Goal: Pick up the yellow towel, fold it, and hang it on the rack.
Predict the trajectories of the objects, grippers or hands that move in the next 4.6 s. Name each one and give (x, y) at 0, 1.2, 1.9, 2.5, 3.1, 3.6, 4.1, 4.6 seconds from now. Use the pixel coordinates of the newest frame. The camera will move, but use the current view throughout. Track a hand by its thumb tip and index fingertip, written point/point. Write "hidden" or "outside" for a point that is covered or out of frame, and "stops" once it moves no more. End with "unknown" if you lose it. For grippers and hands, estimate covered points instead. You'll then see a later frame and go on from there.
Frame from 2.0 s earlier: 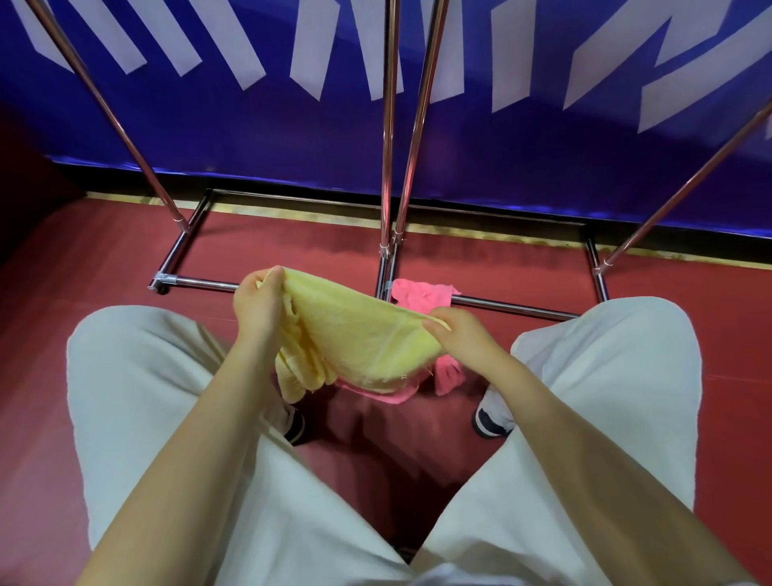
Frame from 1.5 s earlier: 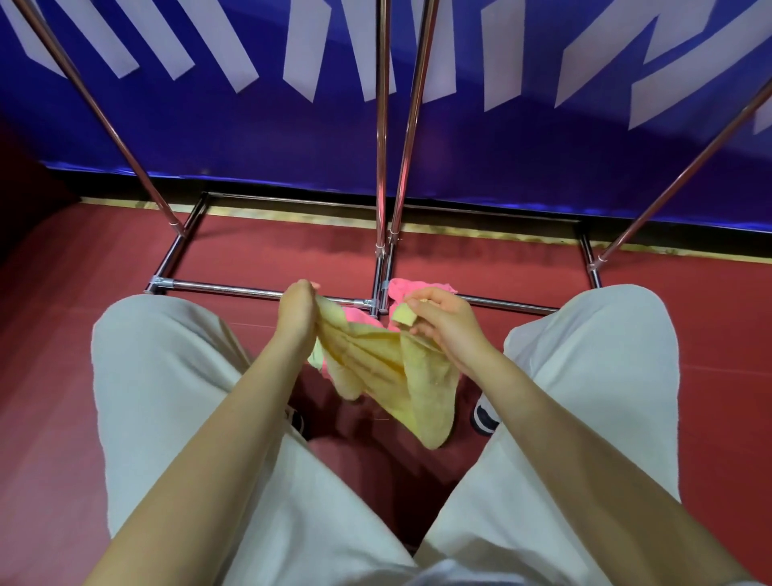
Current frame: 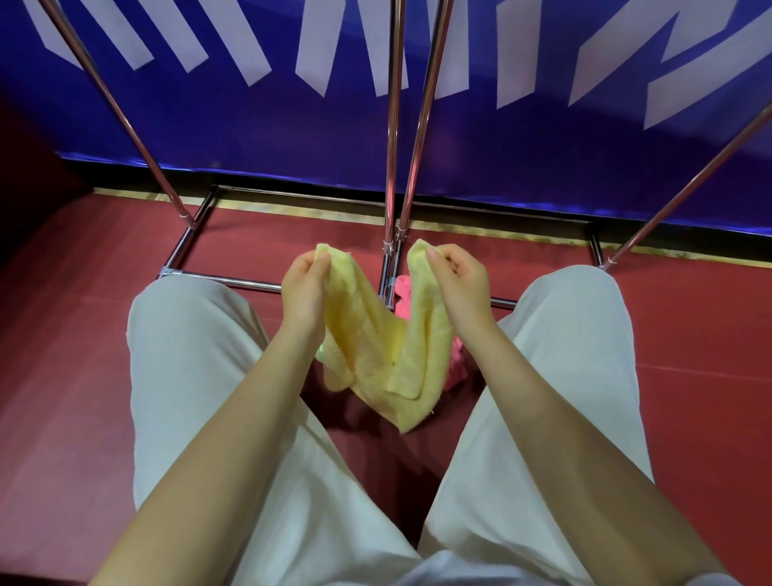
yellow towel: (384, 350) (393, 328) (379, 331) (337, 334) (337, 327) (357, 326) (376, 310) (366, 329)
left hand: (324, 252)/(335, 259) (387, 278)/(402, 280) (341, 254)/(350, 253) (255, 244)/(261, 242) (239, 254)/(244, 248) (256, 252)/(261, 246) (264, 244)/(271, 241) (256, 254)/(263, 256)
right hand: (430, 252)/(424, 266) (392, 269)/(388, 284) (389, 290)/(399, 305) (395, 327)/(406, 350) (421, 319)/(426, 301) (445, 301)/(450, 304) (457, 269)/(460, 278) (451, 287)/(455, 289)

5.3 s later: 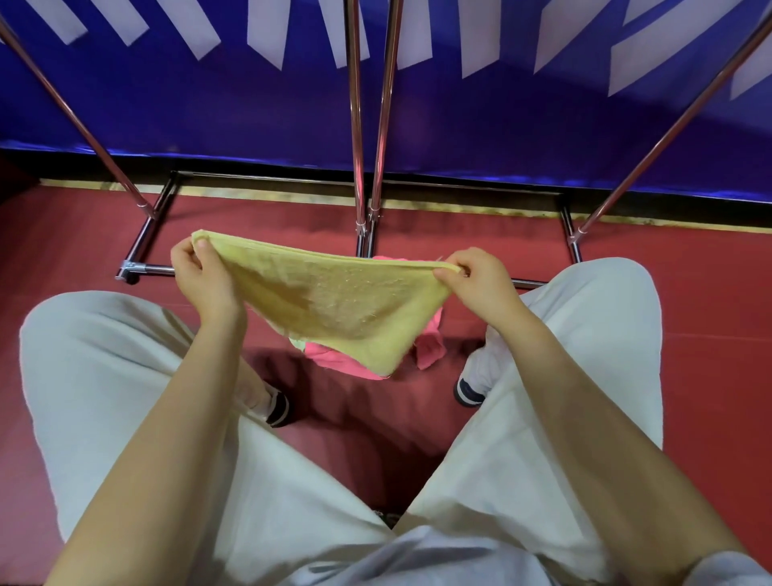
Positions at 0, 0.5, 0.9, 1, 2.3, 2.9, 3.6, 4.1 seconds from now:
yellow towel: (332, 298) (345, 296) (351, 309) (348, 306) (351, 319) (365, 317) (339, 281) (371, 296)
left hand: (198, 241)/(206, 242) (215, 241)/(228, 246) (265, 263)/(263, 268) (279, 264)/(276, 269) (336, 250)/(346, 243) (357, 253)/(370, 249) (287, 227)/(307, 227) (302, 225)/(317, 245)
right hand: (438, 271)/(443, 279) (455, 237)/(446, 251) (424, 250)/(416, 260) (408, 246)/(399, 256) (351, 251)/(346, 249) (368, 252)/(367, 253) (410, 250)/(418, 268) (422, 227)/(420, 241)

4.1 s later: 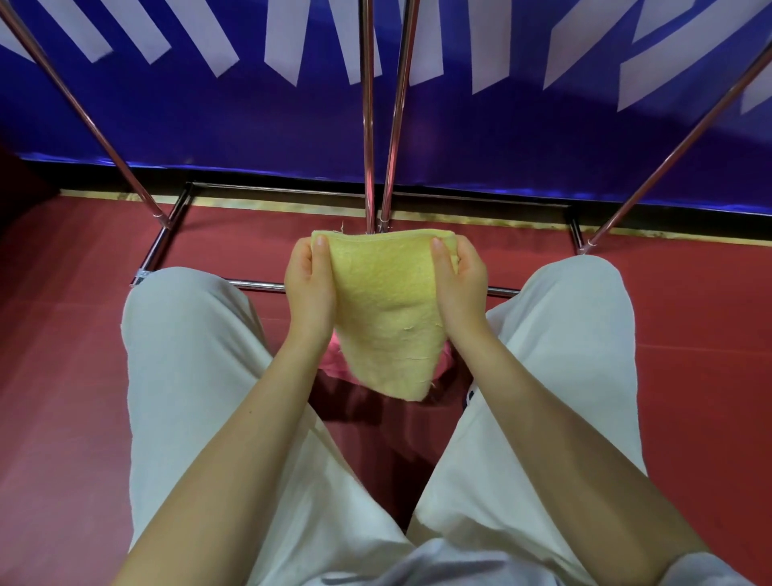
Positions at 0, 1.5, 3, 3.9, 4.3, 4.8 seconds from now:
yellow towel: (385, 308) (375, 308) (336, 296) outside outside outside
left hand: (318, 238)/(332, 257) (340, 254)/(361, 254) (245, 221)/(258, 219) (587, 5)/(565, 4) outside outside
right hand: (436, 240)/(434, 254) (381, 266)/(386, 269) (369, 303)/(367, 306) outside outside outside

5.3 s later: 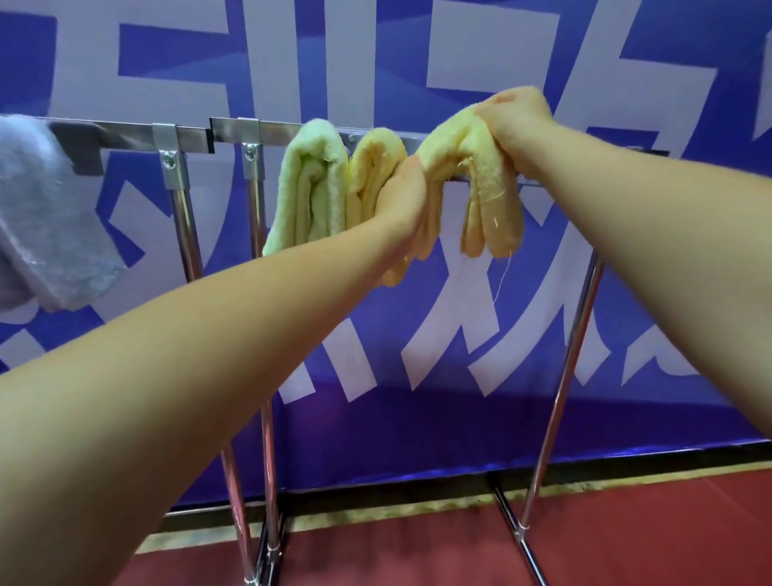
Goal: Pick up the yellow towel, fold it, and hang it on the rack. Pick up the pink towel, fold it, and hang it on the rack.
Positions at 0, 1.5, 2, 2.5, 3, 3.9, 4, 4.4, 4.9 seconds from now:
yellow towel: (470, 175) (453, 217) (444, 184) hidden hidden hidden hidden hidden hidden
left hand: (434, 168)/(443, 198) (428, 159)/(437, 173) (339, 223)/(341, 191) outside outside outside outside outside outside
right hand: (479, 113)/(470, 115) (465, 143)/(449, 139) (429, 219)/(410, 206) outside outside outside outside outside outside

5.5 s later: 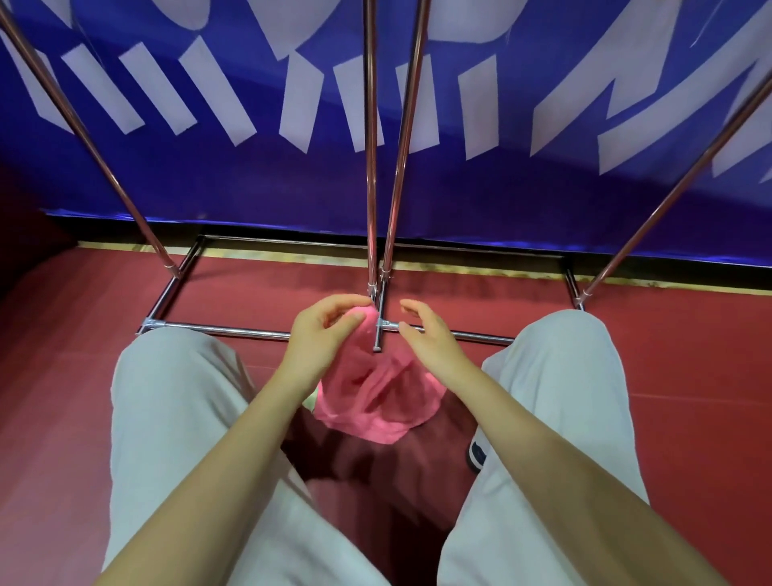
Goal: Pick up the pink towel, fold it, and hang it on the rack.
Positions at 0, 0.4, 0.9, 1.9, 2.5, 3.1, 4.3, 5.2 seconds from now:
pink towel: (362, 375) (355, 380) (328, 355) (376, 384) (337, 377) (364, 408) (363, 384) (391, 404)
left hand: (362, 312)/(370, 303) (338, 315)/(351, 312) (270, 307)/(268, 289) (360, 313)/(372, 313) (219, 295)/(220, 291) (266, 304)/(270, 302) (304, 314)/(310, 308) (352, 342)/(369, 339)
right hand: (402, 329)/(399, 305) (361, 342)/(372, 351) (397, 329)/(390, 327) (379, 323)/(375, 328) (396, 390)/(412, 393) (401, 364)/(395, 369) (388, 356)/(393, 366) (403, 338)/(392, 343)

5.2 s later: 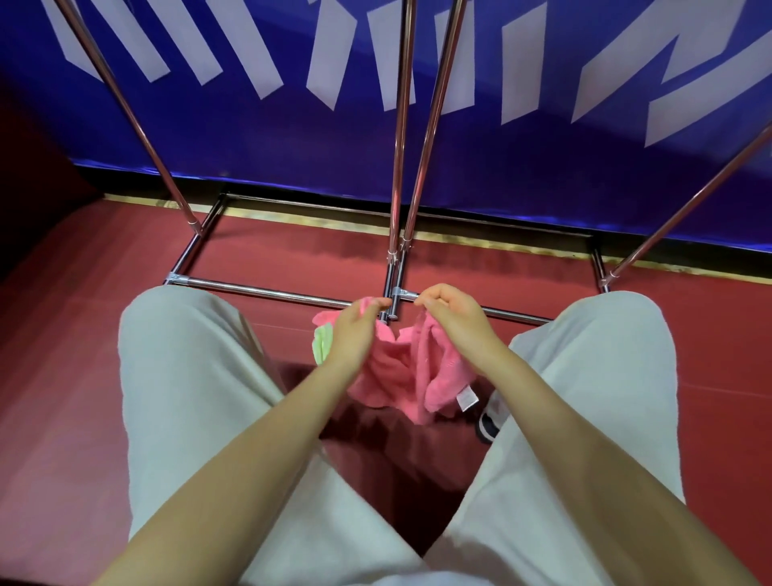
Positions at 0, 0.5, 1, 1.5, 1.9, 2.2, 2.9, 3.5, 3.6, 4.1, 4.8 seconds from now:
pink towel: (413, 365) (409, 367) (393, 367) (373, 342) (357, 315) (382, 343) (379, 350) (375, 342) (380, 335) (387, 339) (395, 345)
left hand: (375, 304)/(392, 302) (405, 310)/(413, 322) (396, 319)/(396, 321) (344, 284)/(348, 275) (323, 280)/(326, 272) (354, 274)/(365, 272) (336, 263)/(356, 274) (358, 275)/(368, 271) (355, 271)/(365, 267) (374, 277)/(386, 267) (384, 285)/(393, 277)
right hand: (426, 303)/(416, 306) (429, 295)/(415, 291) (409, 318)/(408, 319) (426, 335)/(436, 345) (430, 296)/(416, 284) (404, 308)/(396, 285) (411, 285)/(421, 291) (383, 285)/(386, 289) (389, 277)/(391, 284) (380, 286)/(379, 283) (392, 278)/(393, 283)

